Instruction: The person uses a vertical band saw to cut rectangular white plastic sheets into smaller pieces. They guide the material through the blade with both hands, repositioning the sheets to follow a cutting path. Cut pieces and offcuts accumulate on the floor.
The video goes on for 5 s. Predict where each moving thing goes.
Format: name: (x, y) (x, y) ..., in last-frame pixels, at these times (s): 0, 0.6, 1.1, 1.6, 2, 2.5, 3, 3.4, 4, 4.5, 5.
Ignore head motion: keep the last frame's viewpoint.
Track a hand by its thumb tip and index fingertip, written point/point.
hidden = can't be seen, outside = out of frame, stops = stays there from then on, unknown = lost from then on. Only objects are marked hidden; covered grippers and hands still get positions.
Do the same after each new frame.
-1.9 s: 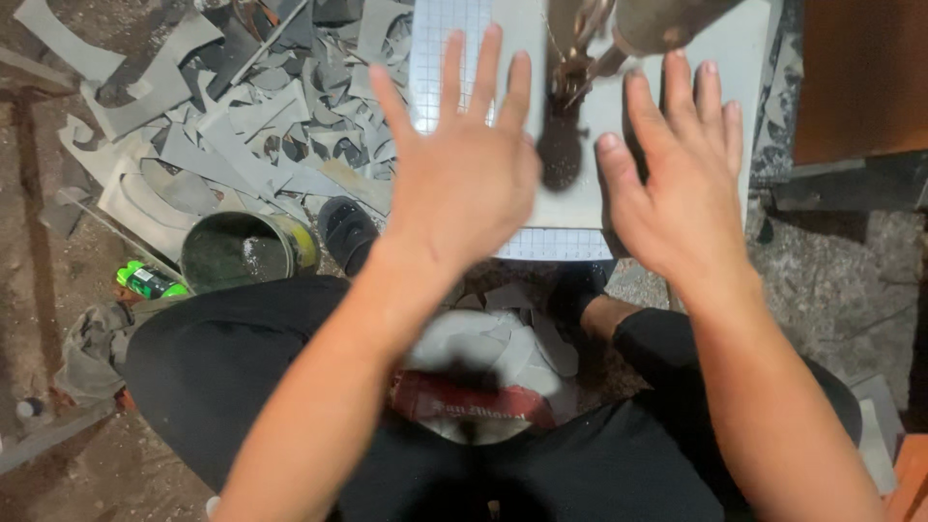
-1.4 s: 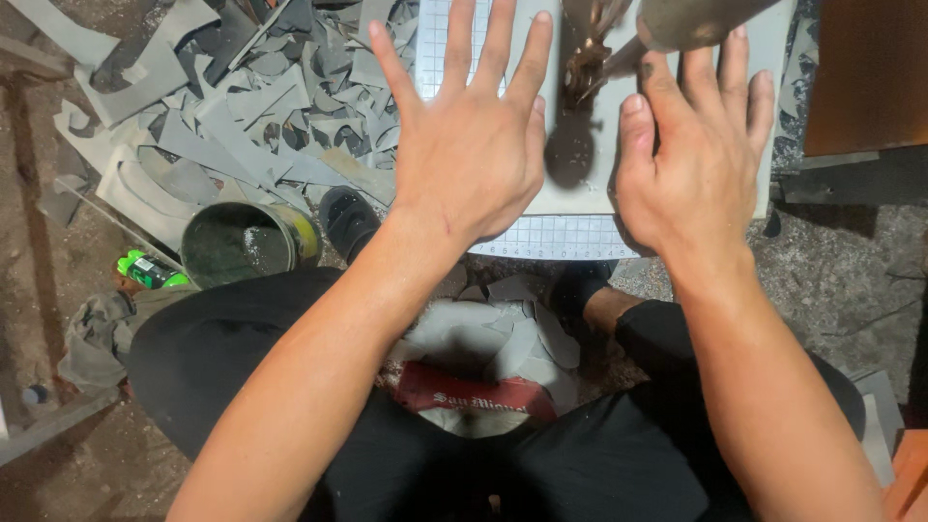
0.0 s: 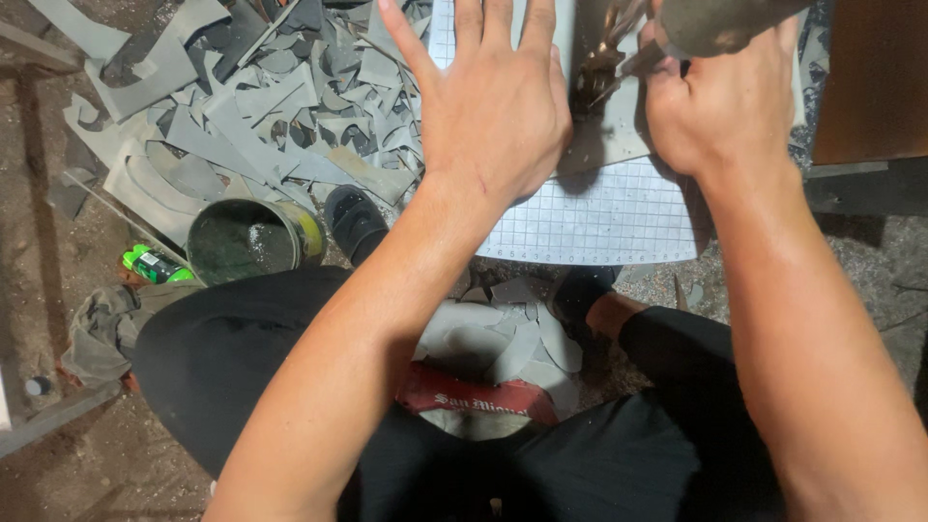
white plastic sheet: (616, 43) (572, 36) (549, 25) (523, 16) (505, 13) (478, 14) (462, 6) (458, 17) (400, 79) (403, 84) (406, 76)
left hand: (547, 57)/outside (551, 25)/outside (547, 27)/outside (578, 11)/outside (575, 13)/outside (559, 6)/outside (543, 9)/outside (533, 9)/outside (530, 204)/(539, 149) (536, 177)/(547, 135) (537, 160)/(544, 114)
right hand: (676, 60)/(663, 43) (672, 13)/(664, 32) (666, 4)/(664, 15) (664, 7)/(664, 11) (665, 8)/(667, 5) (706, 69)/(713, 59) (563, 211)/(567, 165) (585, 195)/(590, 156) (600, 185)/(612, 144) (609, 192)/(606, 149) (612, 164)/(617, 127)

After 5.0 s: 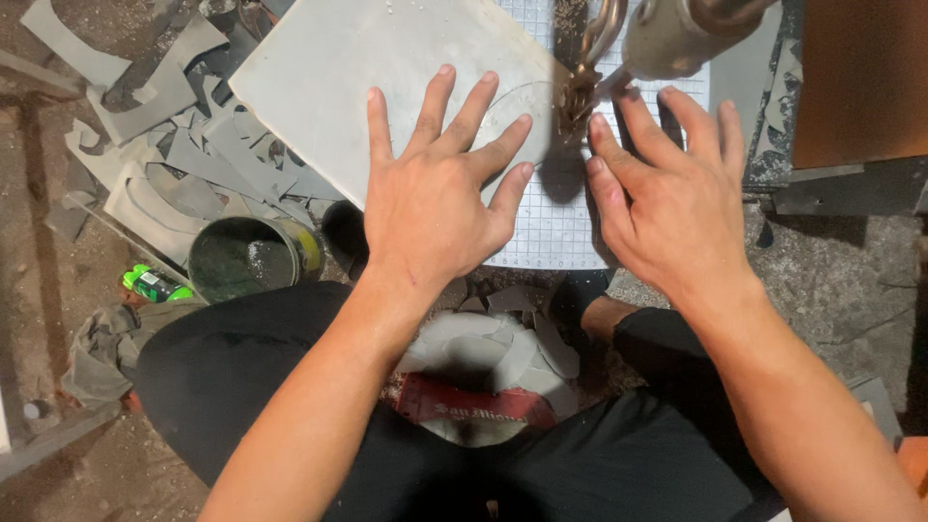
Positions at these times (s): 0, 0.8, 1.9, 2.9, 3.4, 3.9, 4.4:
white plastic sheet: (394, 90) (398, 81) (533, 322) (673, 99) (665, 102) (663, 96) (652, 89)
left hand: (524, 168)/(529, 124) (536, 150)/(536, 100) (472, 263)/(516, 226) (512, 90)/(494, 30) (525, 89)/(504, 33) (510, 102)/(505, 40) (503, 90)/outside
right hand: (596, 171)/(600, 135) (605, 153)/(610, 117) (544, 354)/(588, 277) (617, 106)/(616, 100) (618, 115)/(628, 38) (621, 112)/(620, 106) (624, 105)/(614, 85)

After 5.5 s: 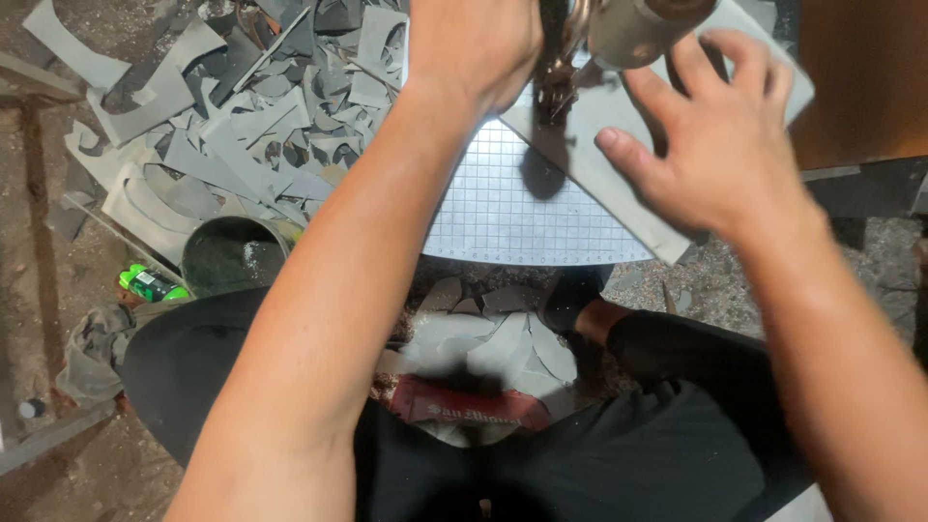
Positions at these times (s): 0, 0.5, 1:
right hand: (607, 134)/(629, 64) (616, 124)/(652, 46) (627, 104)/(652, 54)

